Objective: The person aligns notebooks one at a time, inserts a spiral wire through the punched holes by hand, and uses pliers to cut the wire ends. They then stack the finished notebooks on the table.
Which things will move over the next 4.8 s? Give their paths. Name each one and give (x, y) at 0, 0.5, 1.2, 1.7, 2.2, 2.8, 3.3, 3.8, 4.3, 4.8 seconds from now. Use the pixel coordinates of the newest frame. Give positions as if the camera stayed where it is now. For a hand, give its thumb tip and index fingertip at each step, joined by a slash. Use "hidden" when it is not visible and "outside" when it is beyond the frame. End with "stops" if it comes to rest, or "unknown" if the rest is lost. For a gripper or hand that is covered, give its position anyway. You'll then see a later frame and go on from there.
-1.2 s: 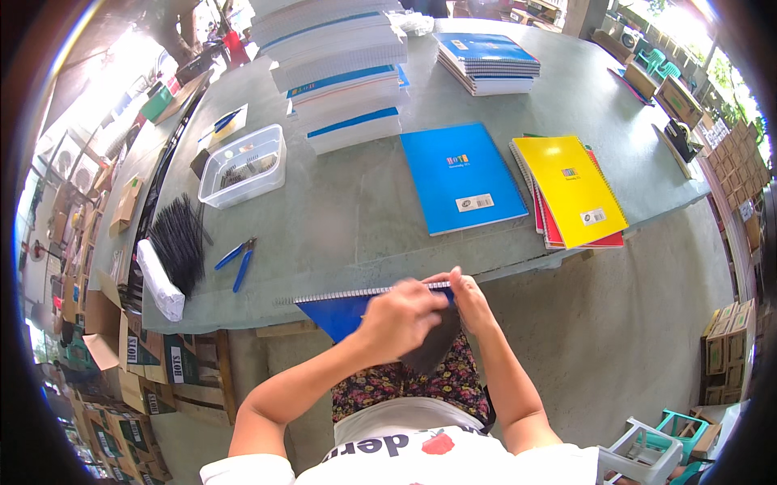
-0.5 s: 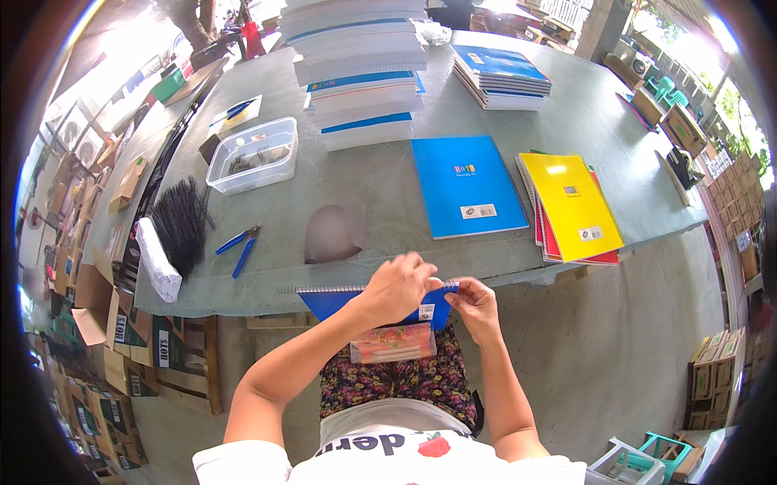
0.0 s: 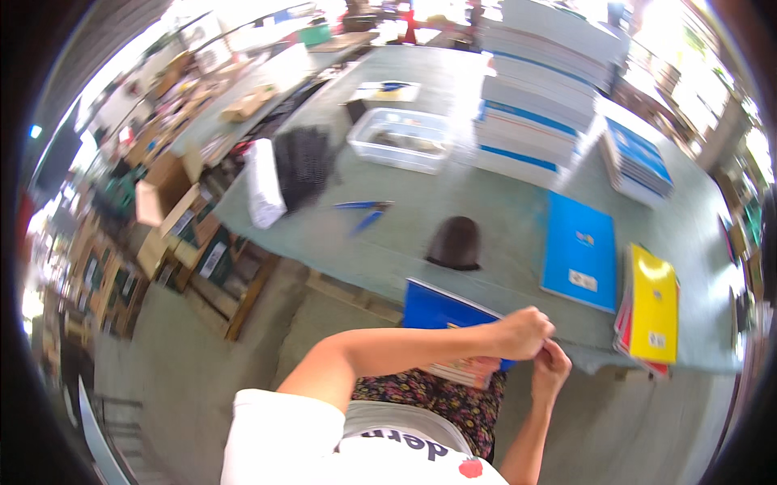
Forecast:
dark blue spiral notebook: (461, 318) (464, 324) (464, 326) (462, 328) (463, 327) (466, 320) (675, 282) (725, 327) (651, 343) (615, 366)
blue-handled pliers: (367, 212) (367, 212) (406, 300) (404, 292) (409, 298) (371, 247) (395, 227) stops
light blue spiral notebook: (580, 251) (580, 251) (580, 251) (580, 251) (580, 251) (580, 251) (580, 251) (577, 257) (667, 277) (650, 320)
stack of multicolored notebooks: (649, 306) (649, 306) (649, 306) (649, 306) (649, 306) (649, 306) (649, 306) (649, 306) (649, 306) (633, 278)
left hand: (536, 347)/(534, 345) (411, 223)/(392, 193) (397, 314)/(408, 314) (394, 306)/(393, 302) (406, 311)/(402, 306) (373, 259)/(372, 235) (510, 237)/(512, 227) (591, 280)/(606, 281) (684, 290)/(694, 286) (628, 304)/(613, 255)
right hand: (535, 352)/(540, 341) (556, 311)/(567, 294) (423, 287)/(415, 269) (419, 290)/(413, 279) (423, 290)/(430, 284) (457, 256)/(469, 235) (705, 326)/(713, 308) (705, 288)/(707, 281) (708, 275)/(682, 267) (655, 345)/(669, 338)

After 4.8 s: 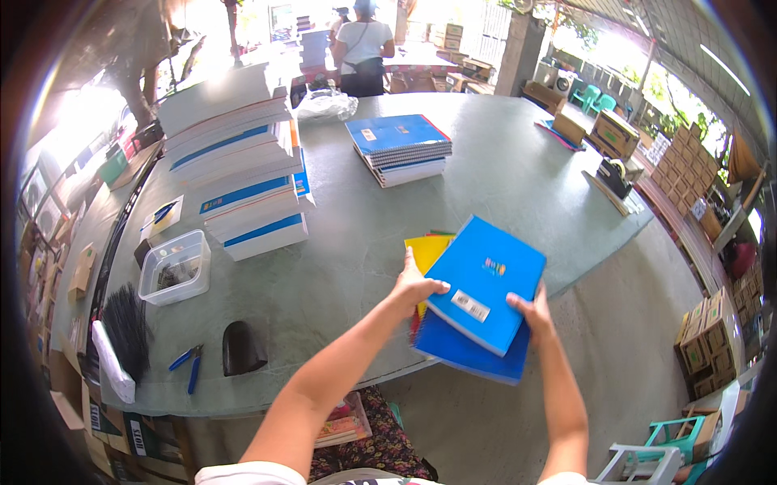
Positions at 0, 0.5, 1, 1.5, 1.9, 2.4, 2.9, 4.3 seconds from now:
dark blue spiral notebook: (471, 350) (403, 395) hidden hidden hidden hidden hidden hidden
light blue spiral notebook: (484, 283) (467, 307) (378, 296) (374, 309) (352, 316) (353, 324) (376, 313) (418, 80)
stack of multicolored notebooks: (431, 264) (413, 258) (371, 257) (365, 257) (354, 264) (356, 276) (377, 318) (404, 102)
left hand: (445, 288)/(405, 252) (411, 321)/(410, 276) (312, 303)/(289, 240) (326, 304)/(288, 242) (312, 315)/(280, 252) (319, 337)/(296, 281) (336, 336)/(334, 309) (376, 357)/(369, 326)
right hand: (507, 300)/(526, 276) (501, 348)/(493, 325) (425, 313)/(446, 268) (453, 295)/(453, 255) (418, 299)/(445, 259) (421, 321)/(433, 273) (426, 322)/(424, 315) (431, 108)/(428, 108)

